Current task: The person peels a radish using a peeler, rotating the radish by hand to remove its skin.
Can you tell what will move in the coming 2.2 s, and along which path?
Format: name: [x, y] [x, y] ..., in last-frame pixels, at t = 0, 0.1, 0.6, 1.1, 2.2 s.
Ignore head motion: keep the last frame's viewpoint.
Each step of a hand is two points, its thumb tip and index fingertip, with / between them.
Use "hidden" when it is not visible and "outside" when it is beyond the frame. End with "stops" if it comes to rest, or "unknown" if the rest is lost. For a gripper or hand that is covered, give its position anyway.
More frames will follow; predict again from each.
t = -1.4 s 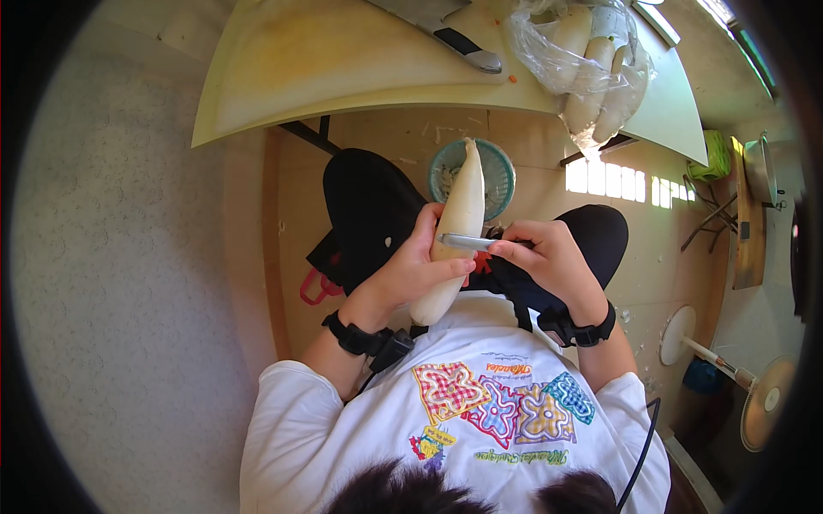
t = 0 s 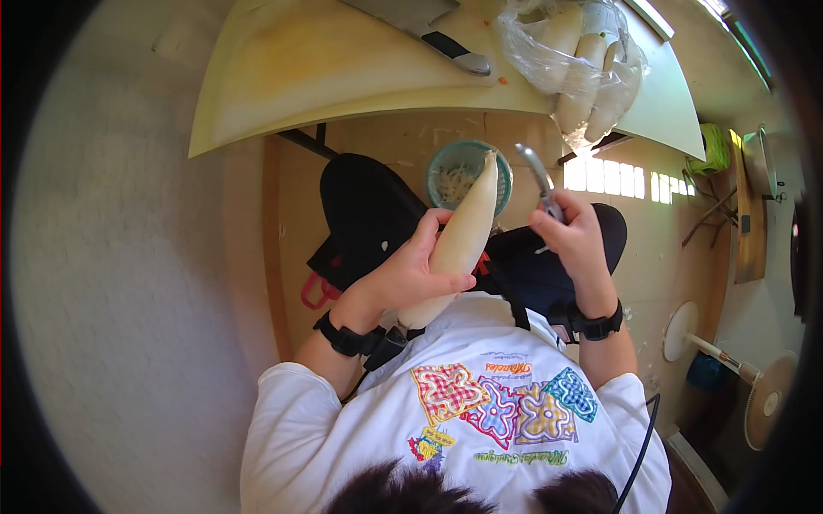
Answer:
metal peeler: [543, 184] [514, 192] [510, 182] [532, 172] [470, 252]
left hand: [474, 284]/[465, 222] [481, 288]/[470, 221] [477, 287]/[463, 217] [427, 212]/[455, 207] [430, 215]/[459, 215]
right hand: [525, 211]/[540, 224] [495, 235]/[515, 232] [498, 215]/[504, 214] [526, 201]/[531, 201] [487, 259]/[493, 256]

